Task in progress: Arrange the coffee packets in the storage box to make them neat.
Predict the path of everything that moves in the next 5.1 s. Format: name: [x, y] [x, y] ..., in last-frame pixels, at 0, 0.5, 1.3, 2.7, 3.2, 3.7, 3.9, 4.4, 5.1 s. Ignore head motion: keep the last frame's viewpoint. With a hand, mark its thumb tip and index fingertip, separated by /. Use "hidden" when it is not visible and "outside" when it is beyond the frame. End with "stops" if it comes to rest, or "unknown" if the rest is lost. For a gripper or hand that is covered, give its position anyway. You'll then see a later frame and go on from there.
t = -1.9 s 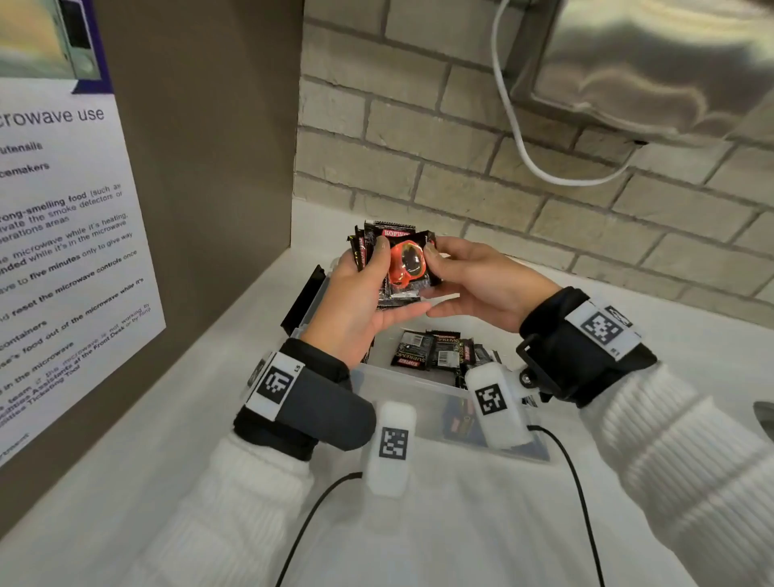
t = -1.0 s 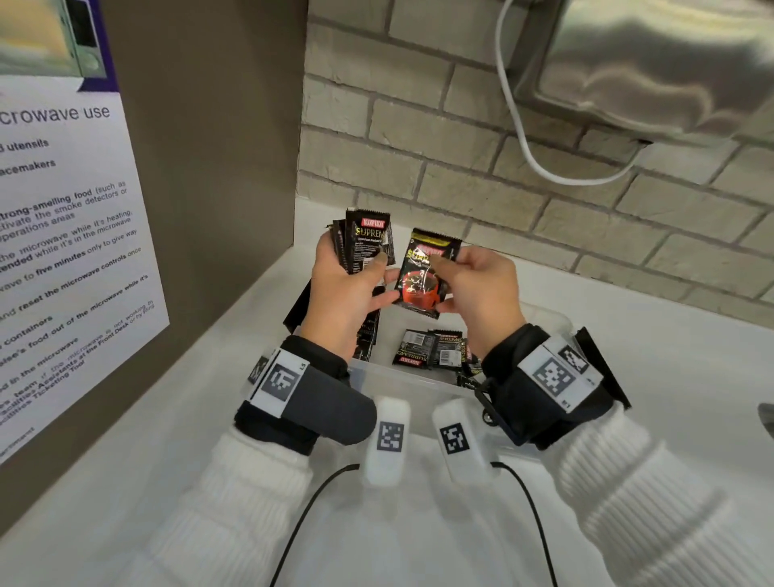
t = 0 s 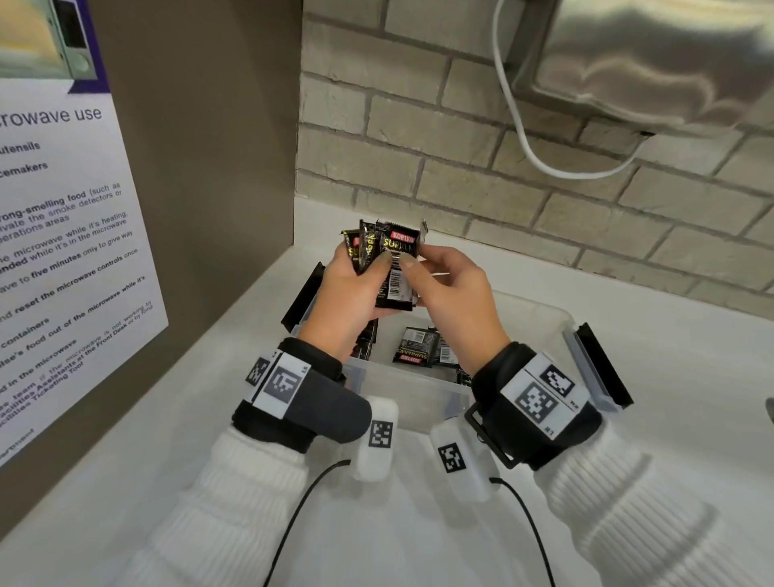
stack of black coffee packets: [389, 260] [387, 258] [401, 294] [389, 277] [389, 284] [390, 299] [393, 303] [404, 282] [401, 283]
left hand: [392, 254]/[387, 240] [400, 250]/[406, 249] [387, 307]/[401, 298] [400, 279]/[388, 251] [416, 260]/[432, 264] [414, 245]/[425, 263] [410, 241]/[428, 265] [422, 271]/[430, 275] [404, 274]/[399, 260]
right hand: [399, 252]/[411, 243] [377, 285]/[392, 269] [428, 311]/[399, 286] [404, 271]/[379, 253] [366, 335]/[400, 221] [360, 347]/[382, 240] [370, 339]/[380, 259] [388, 322]/[402, 248] [456, 238]/[393, 251]

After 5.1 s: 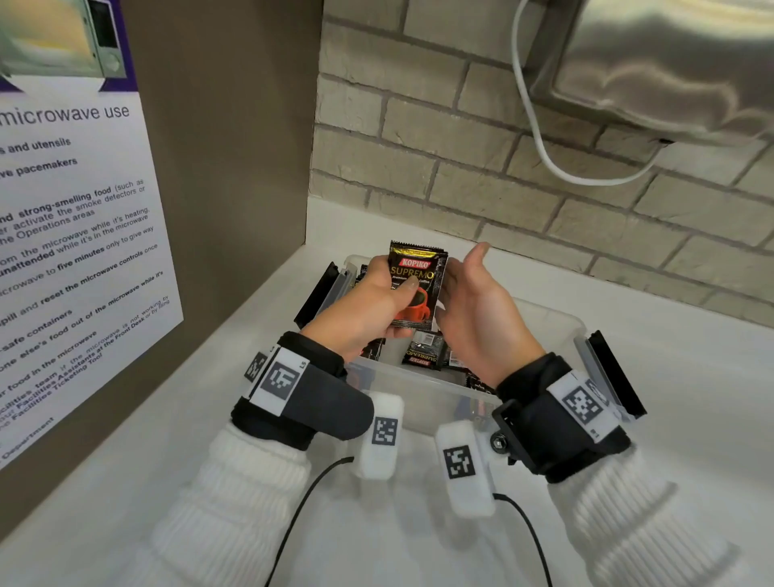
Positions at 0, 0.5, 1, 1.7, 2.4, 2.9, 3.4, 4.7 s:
stack of black coffee packets: [414, 286] [382, 291] [355, 356] [358, 356] [357, 359] [357, 359] [357, 359] hidden
small stack of black coffee packets: [428, 351] [428, 351] [428, 351] [428, 351] [428, 351] [449, 356] [487, 346] [469, 276]
left hand: [417, 276]/[413, 262] [387, 283]/[386, 270] [359, 307]/[350, 271] [356, 330]/[354, 278] [357, 299]/[347, 274] [354, 299]/[346, 273] [356, 298]/[346, 276] [410, 258]/[405, 251]
right hand: [471, 242]/[407, 253] [391, 295]/[395, 278] [367, 353]/[361, 348] [383, 297]/[352, 321] [452, 333]/[433, 304] [490, 356]/[438, 350] [512, 357]/[495, 344] [519, 239]/[469, 263]

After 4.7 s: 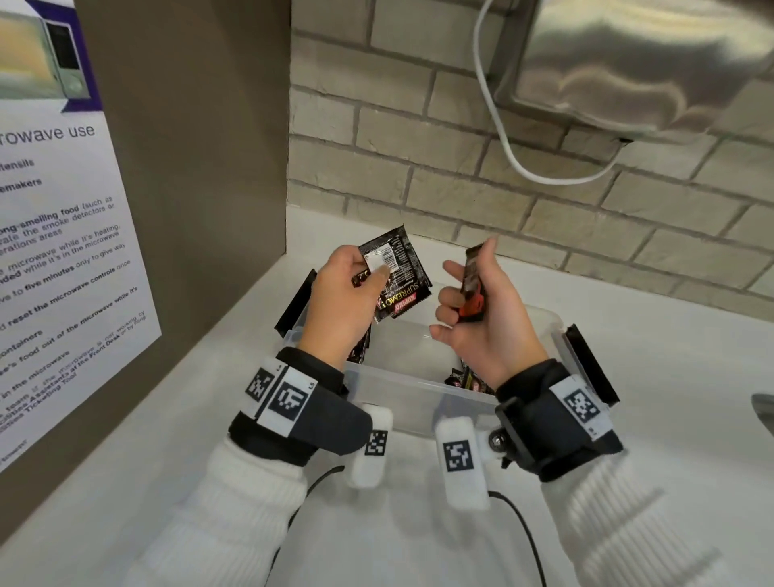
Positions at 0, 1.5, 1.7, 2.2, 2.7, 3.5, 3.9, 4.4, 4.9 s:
small stack of black coffee packets: [417, 276] [439, 295] [431, 319] [426, 311] [396, 309] [405, 306] [401, 301] [396, 302] [403, 261]
left hand: [385, 262]/[380, 256] [406, 287]/[409, 248] [387, 295]/[417, 300] [425, 256]/[435, 275] [405, 251]/[421, 276] [397, 246]/[432, 276] [378, 242]/[416, 271] [375, 233]/[428, 280] [400, 270]/[385, 235]
right hand: [487, 239]/[443, 264] [452, 288]/[427, 293] [453, 277]/[416, 292] [413, 297]/[393, 282] [392, 315]/[418, 241] [379, 344]/[388, 248] [433, 261]/[412, 276] [406, 293]/[408, 314] [413, 257]/[405, 257]

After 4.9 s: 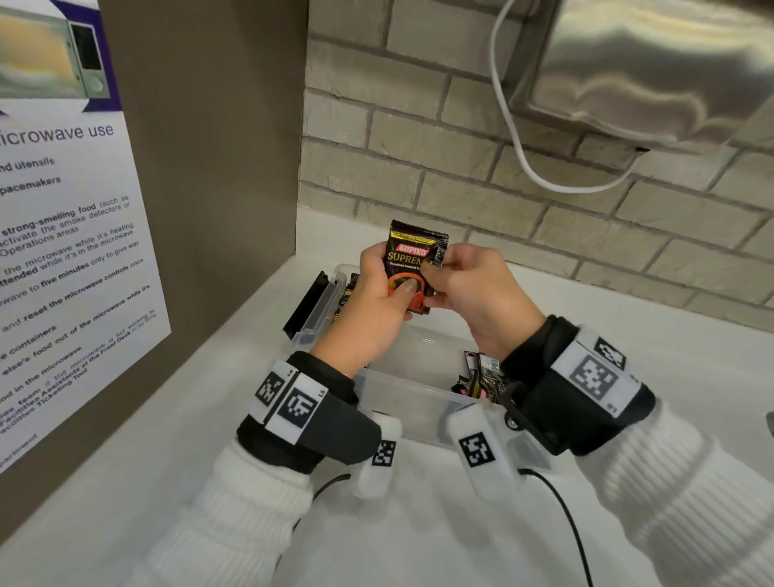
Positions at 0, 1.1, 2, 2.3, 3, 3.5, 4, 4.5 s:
small stack of black coffee packets: [414, 266] [394, 281] [377, 305] [379, 304] [382, 305] [405, 314] stops
bunch of black coffee packets: hidden hidden hidden hidden hidden [487, 371] [508, 386] [503, 309]
left hand: [410, 276]/[396, 239] [331, 286]/[331, 291] [325, 297]/[332, 295] [327, 295]/[333, 295] [327, 292]/[331, 294] [323, 299]/[329, 301] [324, 296]/[330, 300] [399, 255]/[402, 238]
right hand: [423, 263]/[416, 263] [428, 305]/[426, 307] [409, 333]/[413, 332] [394, 324]/[408, 329] [402, 328]/[418, 328] [501, 353]/[443, 355] [515, 359]/[525, 366] [511, 303]/[502, 293]

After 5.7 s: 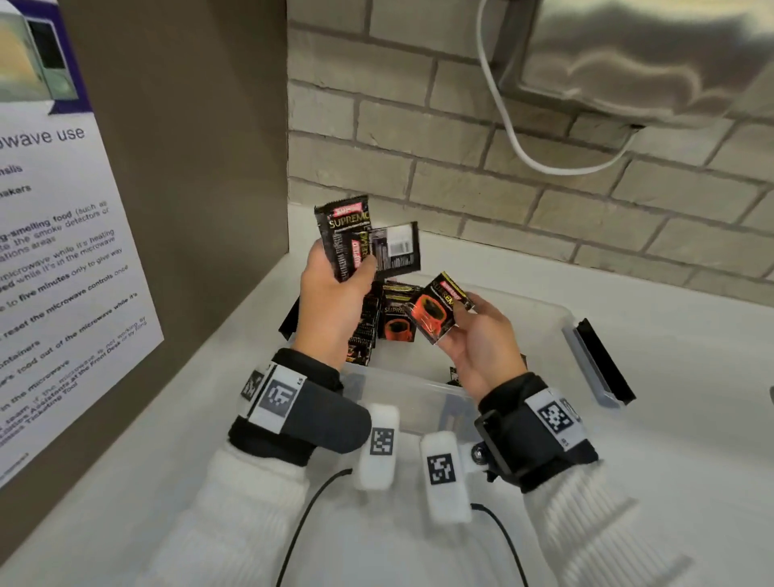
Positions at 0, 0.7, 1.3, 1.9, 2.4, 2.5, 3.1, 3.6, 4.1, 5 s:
bunch of black coffee packets: [381, 260] [395, 324] [411, 293] [424, 290] [406, 299] [410, 310] [427, 290] [417, 294] [400, 281] [394, 309]
left hand: [369, 254]/[360, 234] [369, 318]/[380, 285] [383, 267]/[393, 246] [417, 273]/[395, 249] [411, 256]/[438, 274] [402, 246]/[444, 273] [430, 283]/[438, 270] [417, 283]/[414, 262] [401, 274]/[399, 255] [351, 277]/[372, 279]
right hand: [451, 302]/[448, 286] [407, 307]/[388, 314] [430, 297]/[431, 292] [411, 301]/[427, 263] [380, 325]/[417, 233] [375, 358]/[403, 243] [404, 330]/[427, 245] [470, 255]/[397, 257] [409, 297]/[415, 293] [407, 311]/[406, 306]

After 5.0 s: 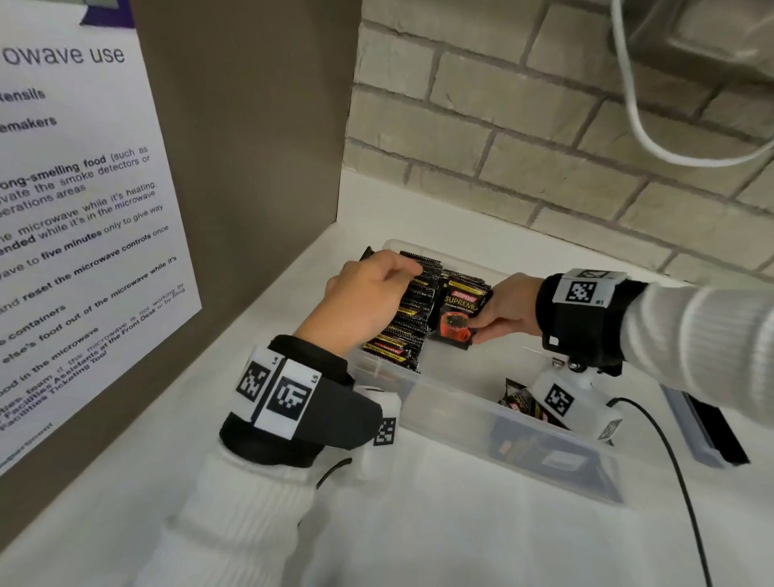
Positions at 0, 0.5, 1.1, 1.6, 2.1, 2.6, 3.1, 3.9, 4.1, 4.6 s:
bunch of black coffee packets: [460, 310] [458, 317] [481, 344] [481, 344] [481, 344] [481, 344] [481, 344] [481, 344] hidden hidden
handful of black coffee packets: [524, 402] [524, 402] [543, 406] [563, 369] [572, 293] [548, 303] [477, 272] [501, 294] [502, 307] [510, 291]
left hand: [413, 266]/[437, 271] [413, 267]/[440, 275] [413, 273]/[434, 278] [432, 253]/[453, 251] [549, 285]/[529, 250] [580, 295]/[560, 272] [503, 257]/[535, 267] [467, 269]/[461, 302] [475, 293]/[478, 309] [528, 310]/[521, 268]
right hand: [464, 308]/[461, 300] [458, 329]/[465, 330] [550, 425]/[498, 397] [562, 348]/[562, 344] [606, 271]/[599, 271] [574, 277]/[580, 277] [504, 241]/[518, 208] [534, 313]/[545, 282] [528, 310]/[540, 281] [538, 273]/[508, 271]

